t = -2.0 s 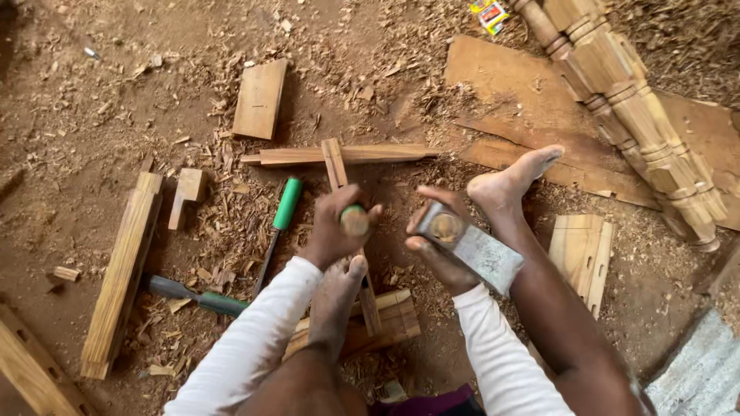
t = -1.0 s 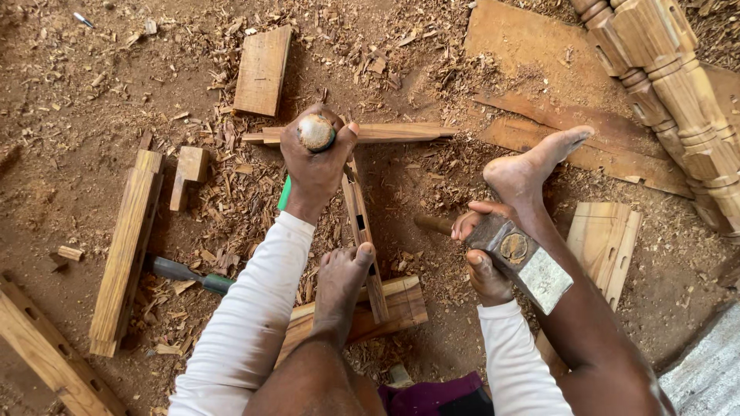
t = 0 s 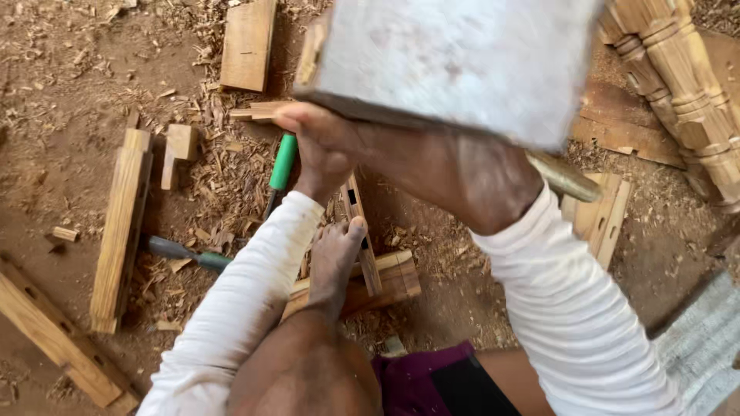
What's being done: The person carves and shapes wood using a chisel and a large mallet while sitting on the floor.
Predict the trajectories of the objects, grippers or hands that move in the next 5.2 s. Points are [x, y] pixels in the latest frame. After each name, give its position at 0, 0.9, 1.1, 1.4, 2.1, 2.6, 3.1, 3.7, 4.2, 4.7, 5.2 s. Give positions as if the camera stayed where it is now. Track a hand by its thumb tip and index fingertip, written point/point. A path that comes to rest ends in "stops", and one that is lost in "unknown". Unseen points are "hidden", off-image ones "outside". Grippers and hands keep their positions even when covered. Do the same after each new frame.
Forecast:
chisel with dark green handle: [346, 152] [344, 176] [296, 107] [324, 188] [342, 190] stops
chisel with bright green handle: [279, 180] [279, 180] [279, 180] [279, 180] [293, 164] [336, 129] [346, 112] [329, 109] [375, 109] [364, 105] hidden
adze-like mallet with metal head: [451, 69] [493, 218] [531, 221] [535, 228] [557, 230] [553, 227] [547, 227] [549, 225] [538, 222] [525, 208] [445, 63]
left hand: [361, 130]/[328, 102] [372, 150]/[358, 161] [316, 96]/[310, 105] [340, 149]/[317, 147] [302, 173]/[285, 160] [360, 121]/[356, 120] [373, 92]/[346, 69] [359, 88]/[343, 88] [407, 91]/[387, 75] [387, 87]/[374, 78] [387, 103]/[374, 79]
right hand: [322, 158]/[314, 90] [422, 229]/[437, 168] [483, 217]/[488, 175] [489, 229]/[490, 180] [526, 235]/[520, 183] [519, 231]/[515, 178] [513, 231]/[510, 179] [512, 231]/[512, 174] [500, 229]/[503, 172] [466, 202]/[487, 140] [350, 134]/[366, 76]

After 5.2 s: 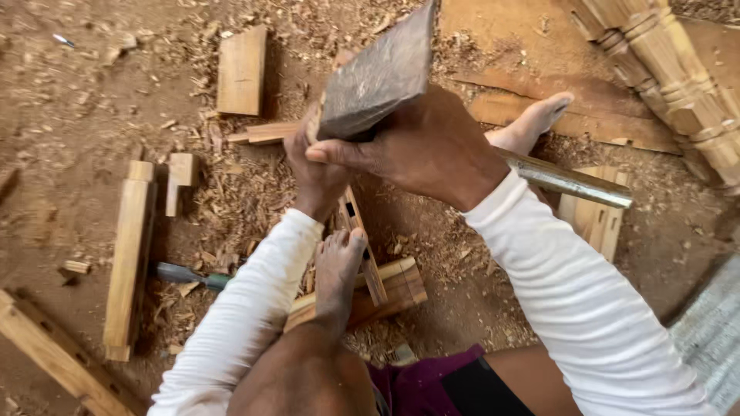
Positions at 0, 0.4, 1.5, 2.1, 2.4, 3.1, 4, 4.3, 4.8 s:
chisel with bright green handle: hidden hidden [336, 185] [289, 160] [261, 168] hidden [329, 179] [334, 148] [310, 198]
adze-like mallet with metal head: [382, 92] [373, 123] [509, 256] [516, 235] [521, 239] [331, 156] [405, 182] [517, 267] [567, 287]
left hand: [356, 130]/[343, 110] [328, 171]/[340, 118] [367, 166]/[351, 172] [338, 138]/[325, 152] [306, 143]/[299, 160] [339, 172]/[297, 147] [365, 176]/[330, 148] [361, 134]/[354, 133] [347, 180]/[317, 164]
right hand: [302, 164]/[318, 111] [315, 183]/[326, 123] [463, 257]/[469, 213] [477, 240]/[474, 195] [486, 249]/[481, 201] [278, 194]/[332, 163] [346, 220]/[365, 162] [447, 271]/[461, 227] [534, 296]/[523, 246]

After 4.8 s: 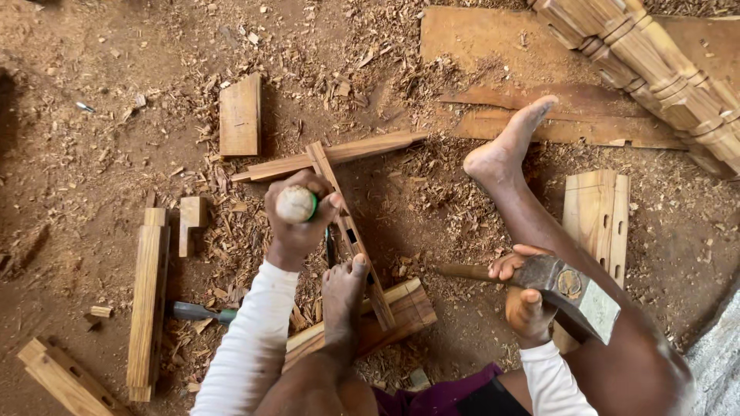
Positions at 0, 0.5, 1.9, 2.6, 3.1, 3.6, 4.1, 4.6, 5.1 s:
chisel with bright green handle: [302, 206] [333, 199] [372, 239] [356, 225] [327, 181] [339, 173] [332, 158] [323, 137] [310, 113]
adze-like mallet with metal head: [567, 289] [558, 289] [535, 295] [445, 264] [382, 205] [460, 233] [347, 202] [498, 254] [480, 246]
left hand: [343, 192]/[311, 177] [351, 183]/[340, 172] [414, 274]/[402, 255] [377, 237]/[364, 202] [363, 191]/[331, 145] [350, 196]/[340, 165] [331, 197]/[323, 184] [347, 117]/[336, 115] [317, 82]/[312, 74]
right hand: [531, 299]/[522, 251] [521, 301]/[515, 251] [494, 308]/[493, 250] [379, 249]/[388, 194] [301, 236]/[325, 161] [321, 243]/[345, 195] [327, 244]/[354, 234] [441, 254]/[452, 209] [434, 259]/[444, 212]

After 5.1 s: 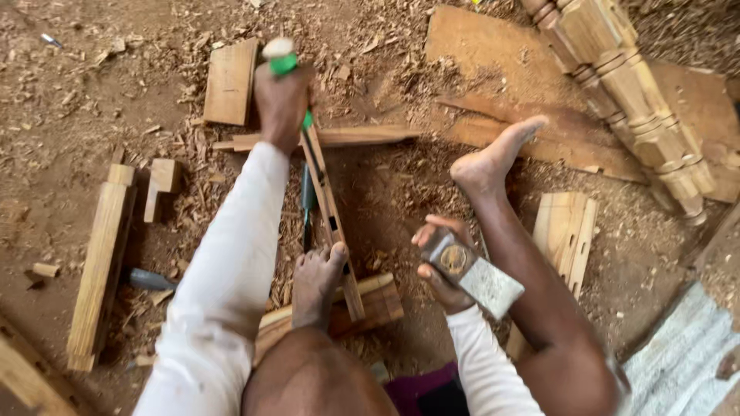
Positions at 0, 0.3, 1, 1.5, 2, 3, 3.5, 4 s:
chisel with bright green handle: [298, 104] [311, 103] [304, 105] [286, 92] [300, 93] [288, 188] [243, 165] [280, 162]
adze-like mallet with metal head: [465, 268] [476, 279] [461, 289] [479, 275] [480, 276] [498, 288] [509, 274] [452, 255]
left hand: [311, 72]/[307, 63] [321, 64]/[318, 63] [305, 83]/[314, 82] [287, 63]/[298, 70] [284, 24]/[305, 48] [328, 180]/[331, 178] [286, 148]/[279, 132] [302, 169]/[285, 149]
right hand: [418, 277]/[431, 229] [432, 285]/[442, 242] [412, 291]/[430, 240] [446, 283]/[455, 230] [443, 284]/[458, 231] [469, 295]/[477, 239] [467, 272]/[475, 226] [447, 260]/[467, 242]

